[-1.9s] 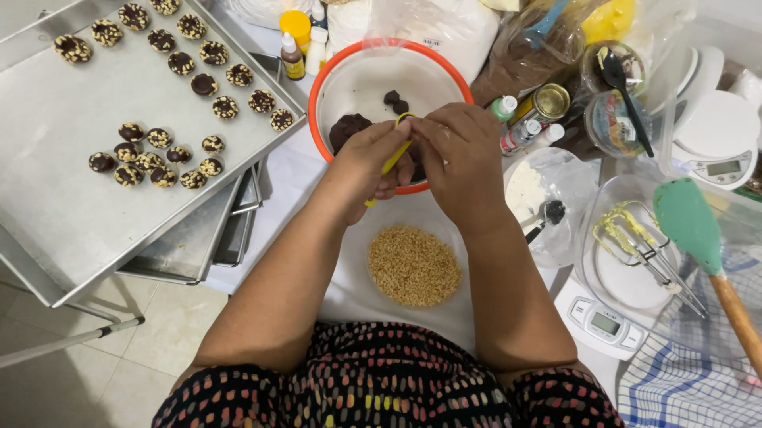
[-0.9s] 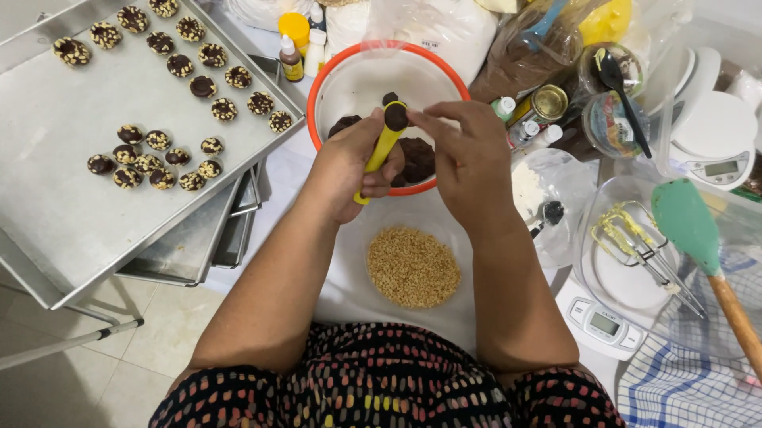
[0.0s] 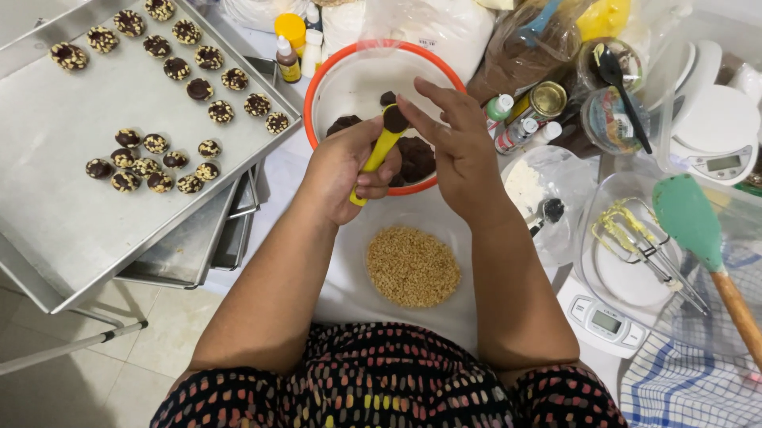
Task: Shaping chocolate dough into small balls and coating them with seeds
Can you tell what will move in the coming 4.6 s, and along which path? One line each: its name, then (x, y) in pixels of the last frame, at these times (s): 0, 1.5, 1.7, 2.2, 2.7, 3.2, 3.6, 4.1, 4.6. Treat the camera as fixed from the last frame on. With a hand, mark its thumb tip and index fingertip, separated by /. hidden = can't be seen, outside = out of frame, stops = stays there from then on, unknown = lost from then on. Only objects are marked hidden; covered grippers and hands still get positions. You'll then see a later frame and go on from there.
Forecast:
yellow measuring spoon: (380, 151) (396, 170) (395, 169) (401, 160) (398, 155) (349, 131) (334, 130) (338, 132) (360, 140)
small chocolate dough ball: (395, 119) (419, 147) (420, 151) (415, 128) (434, 112) (461, 96) (403, 103) (368, 98) (368, 98)
left hand: (382, 121)/(397, 139) (401, 124)/(414, 165) (403, 130)/(414, 171) (406, 133)/(427, 139) (401, 132)/(418, 131) (347, 102)/(376, 95) (330, 102)/(360, 90) (335, 102)/(353, 95) (360, 112)/(378, 105)
right hand: (447, 126)/(401, 106) (397, 164)/(406, 123) (402, 157)/(408, 124) (410, 127)/(413, 111) (439, 115)/(446, 95) (460, 100)/(463, 83) (409, 96)/(400, 90) (414, 150)/(420, 125) (425, 158)/(424, 149)

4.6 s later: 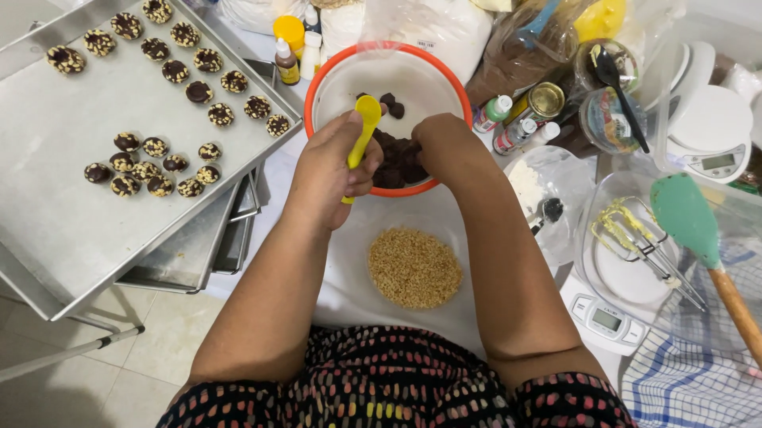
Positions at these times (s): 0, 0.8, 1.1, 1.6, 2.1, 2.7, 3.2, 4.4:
yellow measuring spoon: (360, 143) (390, 138) (399, 158) (391, 162) (398, 159) (387, 156) stops
small chocolate dough ball: hidden (428, 132) (416, 132) (414, 127) (413, 131) (398, 123) (394, 117) (401, 120)
left hand: (360, 115)/(377, 107) (390, 129)/(395, 124) (401, 135)/(413, 133) (400, 126)/(417, 130) (404, 123)/(424, 143) (394, 122)/(411, 129) (378, 115)/(402, 129) (387, 113)/(400, 132)
right hand: (424, 159)/(422, 149) (426, 147)/(421, 117) (413, 140)/(418, 122) (418, 141)/(421, 102) (414, 130)/(413, 126) (436, 128)/(426, 120) (427, 130)/(384, 111) (434, 127)/(416, 88)

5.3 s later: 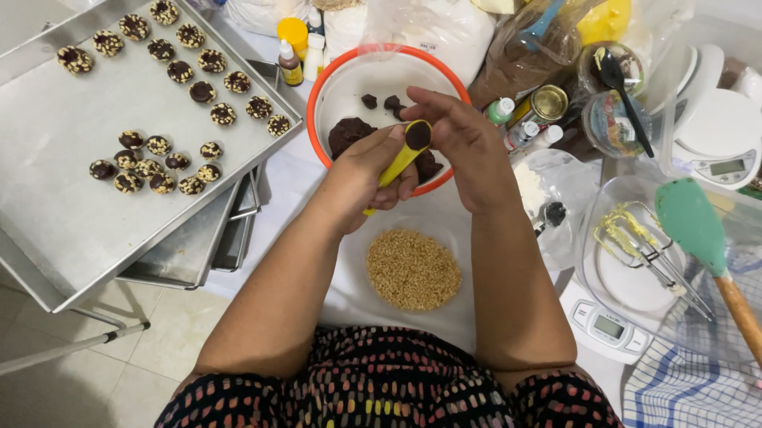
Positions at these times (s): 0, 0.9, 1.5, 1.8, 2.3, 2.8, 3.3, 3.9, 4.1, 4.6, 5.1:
yellow measuring spoon: (398, 164) (403, 165) (399, 163) (403, 150) (387, 144) (394, 147) (392, 138) (374, 135) (361, 134) (359, 132) (354, 135)
small chocolate dough ball: (418, 136) (425, 136) (418, 144) (415, 129) (433, 112) (416, 125) (417, 125) (436, 120) (429, 117) (463, 108) (412, 110)
left hand: (400, 130)/(423, 133) (409, 136)/(431, 144) (399, 144)/(422, 137) (397, 137)/(416, 134) (380, 129)/(395, 118) (390, 130)/(407, 118) (384, 128)/(402, 117) (368, 122)/(383, 108) (353, 118)/(372, 100) (353, 113)/(374, 103) (348, 117)/(370, 107)
right hand: (434, 124)/(417, 92) (414, 135)/(411, 93) (406, 152)/(409, 114) (409, 134)/(408, 110) (433, 117)/(437, 92) (412, 127)/(417, 113) (419, 128)/(422, 107) (416, 134)/(434, 102) (416, 125)/(427, 94) (437, 111)/(440, 101) (445, 91)/(439, 73)

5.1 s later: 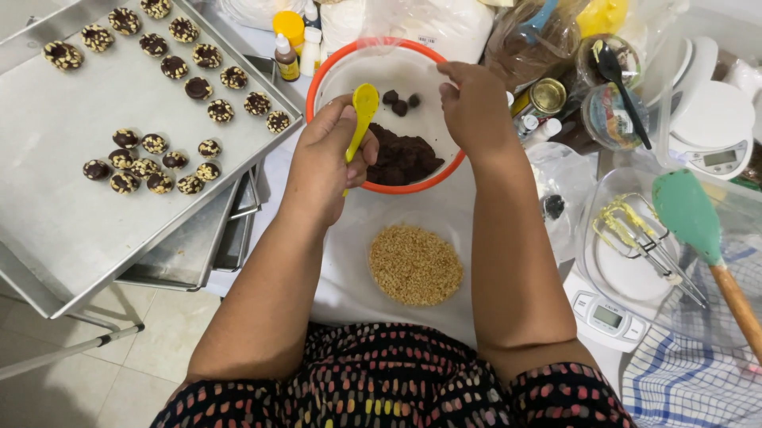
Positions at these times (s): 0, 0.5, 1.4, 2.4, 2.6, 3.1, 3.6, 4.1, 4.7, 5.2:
yellow measuring spoon: (358, 131) (370, 133) (405, 153) (405, 156) (404, 155) (391, 151) (383, 152) (394, 165) (383, 158) (380, 158)
small chocolate dough ball: hidden hidden (430, 120) (416, 131) (411, 128) (397, 122) (393, 123) (406, 131) (398, 125) (395, 125)
left hand: (353, 113)/(374, 102) (363, 115)/(379, 100) (406, 131)/(417, 126) (418, 133)/(429, 139) (412, 128)/(426, 136) (399, 119)/(414, 131) (377, 102)/(408, 129) (411, 129)/(422, 149) (388, 109)/(410, 140) (387, 113)/(405, 130)
right hand: (447, 85)/(440, 66) (413, 164)/(409, 145) (426, 135)/(433, 105) (420, 137)/(415, 124) (423, 132)/(421, 126) (416, 158)/(410, 149) (428, 133)/(387, 112) (409, 142)/(412, 119) (429, 130)/(428, 126) (432, 131)/(390, 109)

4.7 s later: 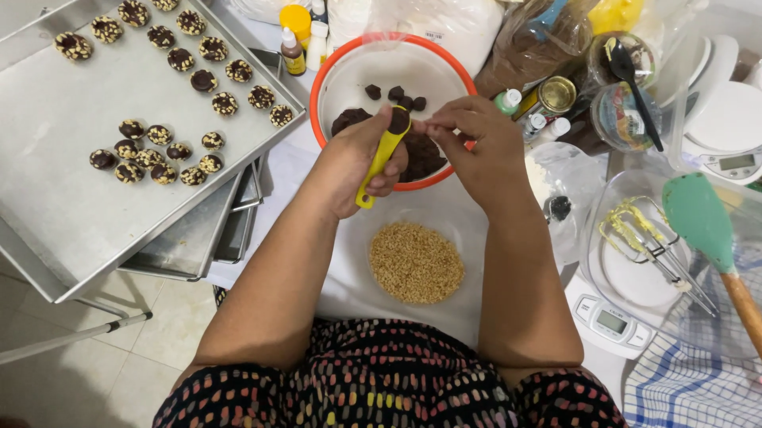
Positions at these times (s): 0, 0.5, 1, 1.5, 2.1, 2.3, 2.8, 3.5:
yellow measuring spoon: (383, 153) (381, 153) (382, 149) (384, 152) (383, 155) (386, 150) (396, 165) (398, 158)
small chocolate dough ball: (399, 120) (396, 120) (394, 118) (398, 119) (397, 122) (401, 117) (420, 140) (411, 123)
left hand: (389, 104)/(411, 135) (388, 108)/(407, 125) (380, 91)/(405, 130) (376, 103)/(399, 140) (368, 89)/(423, 128) (368, 83)/(427, 123) (402, 111)/(417, 160) (401, 103)/(407, 154)
right hand: (430, 125)/(430, 121) (432, 127)/(390, 103) (434, 125)/(388, 107) (436, 119)/(402, 89) (426, 130)/(390, 108) (444, 104)/(431, 94) (406, 149)/(411, 118) (413, 130)/(411, 107)

